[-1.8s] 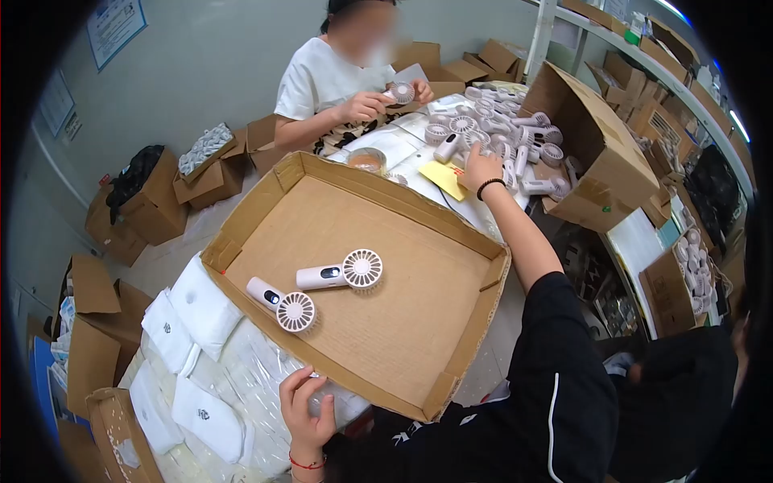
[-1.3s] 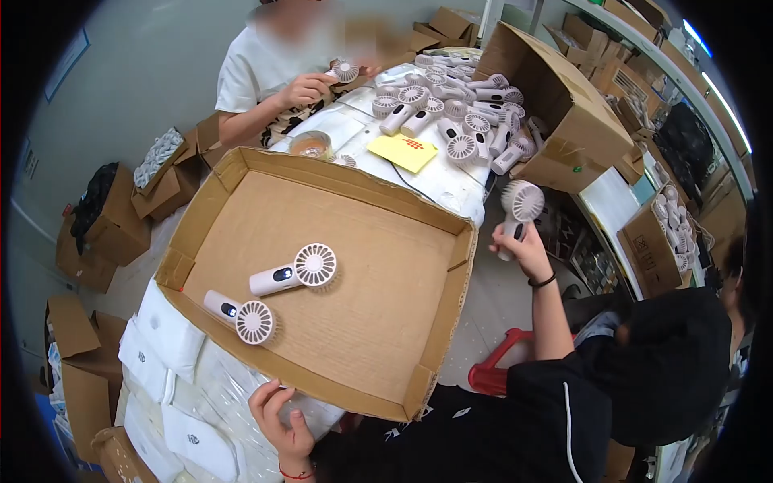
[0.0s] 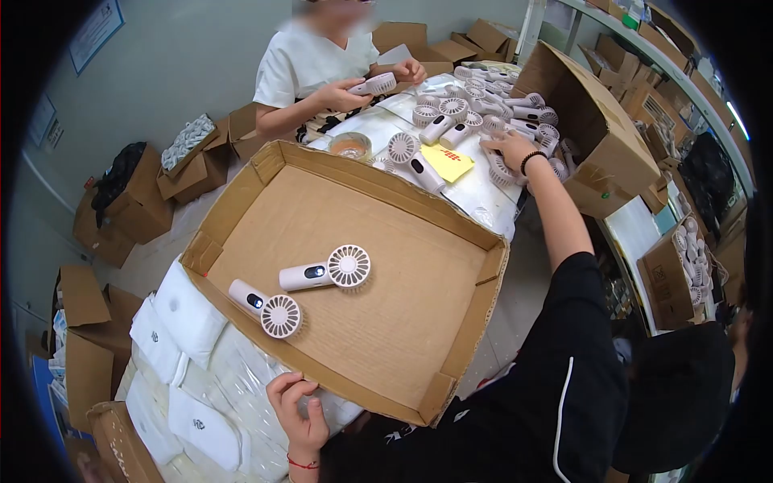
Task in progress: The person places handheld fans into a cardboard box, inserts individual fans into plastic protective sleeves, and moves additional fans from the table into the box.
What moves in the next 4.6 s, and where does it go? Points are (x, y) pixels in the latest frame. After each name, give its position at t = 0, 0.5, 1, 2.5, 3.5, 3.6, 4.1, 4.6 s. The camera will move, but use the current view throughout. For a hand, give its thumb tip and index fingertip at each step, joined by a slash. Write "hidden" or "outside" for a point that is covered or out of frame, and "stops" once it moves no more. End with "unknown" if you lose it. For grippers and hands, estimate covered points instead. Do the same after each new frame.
pale pink handheld fan: (502, 163) (570, 186) (522, 224) (385, 76) stops
pale pink handheld fan: hidden hidden hidden (508, 237) (453, 160) stops
pale pink handheld fan: hidden hidden hidden hidden (464, 127) (463, 127) (513, 237) (436, 174)
right hand: (506, 156)/(482, 146) (554, 207)/(569, 190) (519, 258)/(534, 224) (520, 269)/(530, 246) (459, 138)/(474, 144) (468, 149)/(471, 150) (522, 273)/(534, 238) (480, 187)/(481, 161)

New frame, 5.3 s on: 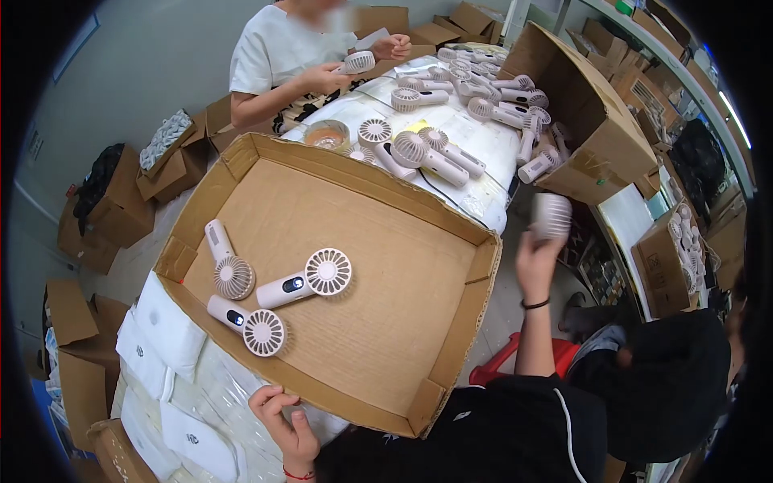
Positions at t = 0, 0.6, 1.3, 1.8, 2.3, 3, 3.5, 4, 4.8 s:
pale pink handheld fan: (550, 220) (474, 146) (466, 146) stops
pale pink handheld fan: (529, 136) (529, 136) (535, 111) (501, 244) (463, 147) (430, 118) (430, 118) hidden hidden
pale pink handheld fan: (539, 165) (539, 165) (539, 165) (539, 165) (539, 165) (529, 170) (498, 222) (453, 131) (393, 139)
right hand: (530, 234)/(554, 216) (484, 171)/(499, 137) (517, 126)/(530, 121) (508, 259)/(489, 264) (490, 153)/(478, 163) (535, 200)/(548, 192) (514, 250)/(522, 223) (466, 162)/(479, 133) (494, 128)/(509, 119)

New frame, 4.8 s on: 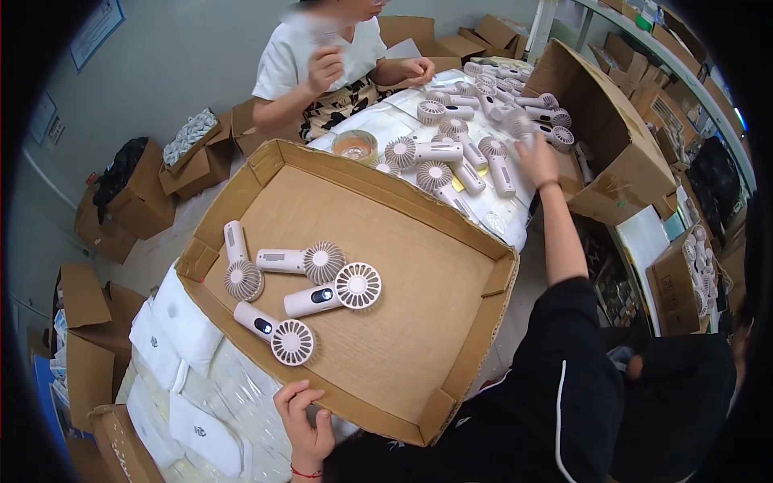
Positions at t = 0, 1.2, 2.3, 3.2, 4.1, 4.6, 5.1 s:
pale pink handheld fan: (338, 292) (338, 292) (338, 292) (338, 292) (416, 289) (279, 476) outside
pale pink handheld fan: (521, 129) (439, 121) (428, 126) hidden hidden hidden hidden
pale pink handheld fan: hidden hidden (530, 243) (414, 172) hidden hidden hidden
translucent plastic sleeve: (205, 435) (205, 435) (205, 435) (205, 435) (202, 443) (201, 446) (223, 482)
left hand: (327, 409)/(316, 395) (325, 410)/(316, 392) (323, 405)/(318, 390) (330, 408)/(317, 391) (226, 466)/(218, 463) (223, 461)/(220, 463) outside
right hand: (518, 146)/(533, 137) (442, 133)/(451, 119) (521, 273)/(533, 250) (378, 246)/(361, 222) (417, 334)/(418, 300) outside/(268, 458) outside/(265, 476)

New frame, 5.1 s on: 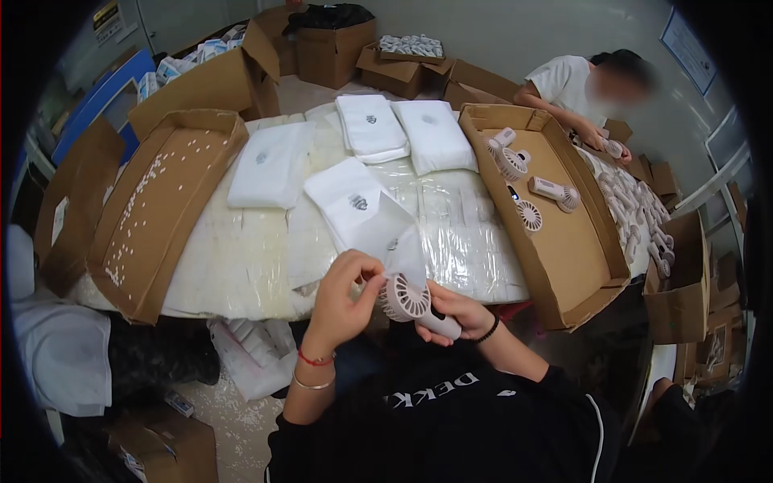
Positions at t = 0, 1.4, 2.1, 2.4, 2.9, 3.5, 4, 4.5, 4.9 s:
pale pink handheld fan: (417, 305) (469, 252) (167, 179) (156, 236) stops
pale pink handheld fan: (556, 192) (556, 192) (556, 192) (556, 192) (556, 192) (556, 192) (556, 192) (556, 192) (559, 221)
pale pink handheld fan: hidden hidden (544, 168) (558, 153) (461, 282) (429, 296) (414, 275) (396, 235) (165, 203)
translucent plastic sleeve: (389, 245) (465, 251) (166, 179) (156, 236) stops
translucent plastic sleeve: (350, 199) (350, 199) (350, 199) (350, 199) (361, 205) (385, 246) (396, 258) (391, 226) (164, 203)
left hand: (377, 280)/(378, 274) (471, 325)/(475, 311) (176, 189)/(166, 170) (329, 238)/(325, 222) (374, 232)/(366, 229) (391, 287)/(392, 281) (434, 290)/(442, 281) (419, 302)/(417, 269) (213, 176)/(201, 158)
right hand: (435, 295)/(402, 283) (493, 258)/(474, 239) (550, 176)/(549, 161) (557, 180)/(567, 165) (471, 306)/(464, 259) (441, 296)/(412, 280) (441, 283)/(433, 253) (517, 313)/(503, 285) (549, 237)/(561, 216)

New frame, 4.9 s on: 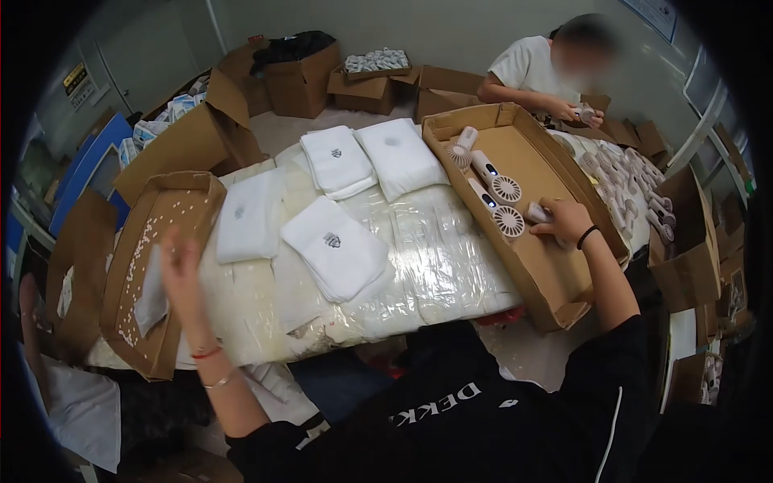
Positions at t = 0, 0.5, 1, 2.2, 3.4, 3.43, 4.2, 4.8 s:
pale pink handheld fan: (543, 215) (450, 292) (417, 325) (421, 320) (300, 266) (262, 252) (175, 252) (175, 252)
pale pink handheld fan: (155, 278) (167, 265) (167, 265) hidden hidden hidden hidden hidden
pale pink handheld fan: hidden hidden hidden (536, 222) (536, 222) (536, 222) (537, 239) (509, 258)
translucent plastic sleeve: (155, 278) (167, 265) (167, 265) hidden hidden hidden hidden hidden
translucent plastic sleeve: (333, 246) (335, 242) (351, 267) (382, 283) (295, 255) (259, 244) (175, 252) (175, 252)
left hand: (193, 244)/(179, 228) (357, 272)/(345, 270) (365, 291)/(362, 289) (384, 326)/(381, 323) (332, 300)/(316, 280) (294, 285)/(279, 265) (352, 278)/(340, 271) (346, 268)/(339, 270)
right hand: (534, 234)/(545, 209) (470, 315)/(475, 289) (442, 321)/(411, 299) (441, 313)/(412, 295) (505, 308)/(485, 295) (520, 282)/(502, 266) (547, 239)/(532, 218) (516, 293)/(524, 257)

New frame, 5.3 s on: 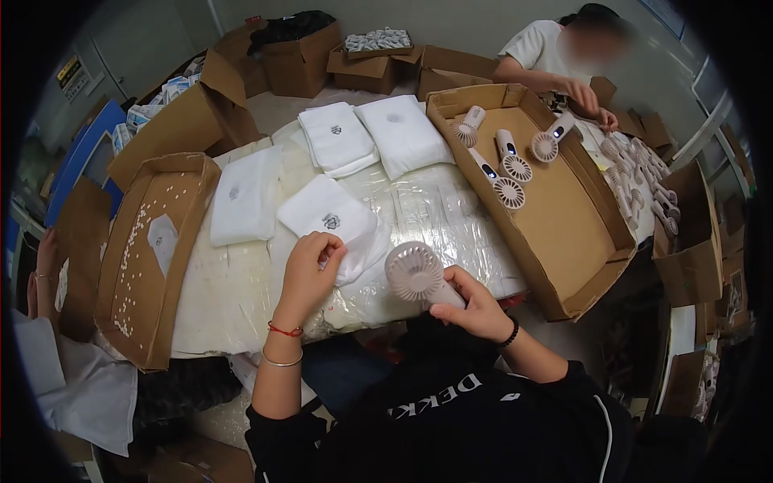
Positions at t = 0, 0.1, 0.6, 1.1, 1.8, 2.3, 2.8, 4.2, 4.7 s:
pale pink handheld fan: (423, 275) (429, 268) (457, 242) (427, 305) (435, 291) (422, 286) (174, 230) stops
pale pink handheld fan: (551, 140) (551, 140) (551, 140) (551, 140) (551, 140) (551, 140) (552, 188) (441, 298) (464, 257)
translucent plastic sleeve: (331, 225) (332, 225) (333, 224) (349, 238) (392, 258) (415, 278) (174, 230) stops
translucent plastic sleeve: hidden hidden hidden hidden (339, 221) (339, 221) (339, 221) (379, 262) (447, 250)
left hand: (342, 251)/(336, 250) (342, 252)/(337, 251) (343, 252)/(338, 251) (359, 262)/(354, 261) (417, 308)/(420, 299) (456, 342)/(462, 305) (236, 241)/(218, 219) (394, 308)/(392, 302) (458, 332)/(460, 313)
right hand: (431, 314)/(434, 290) (436, 310)/(439, 286) (462, 267)/(449, 250) (447, 321)/(412, 273) (451, 279)/(412, 282) (444, 362)/(430, 339) (544, 210)/(544, 166) (443, 292)/(408, 289) (472, 266)/(446, 252)

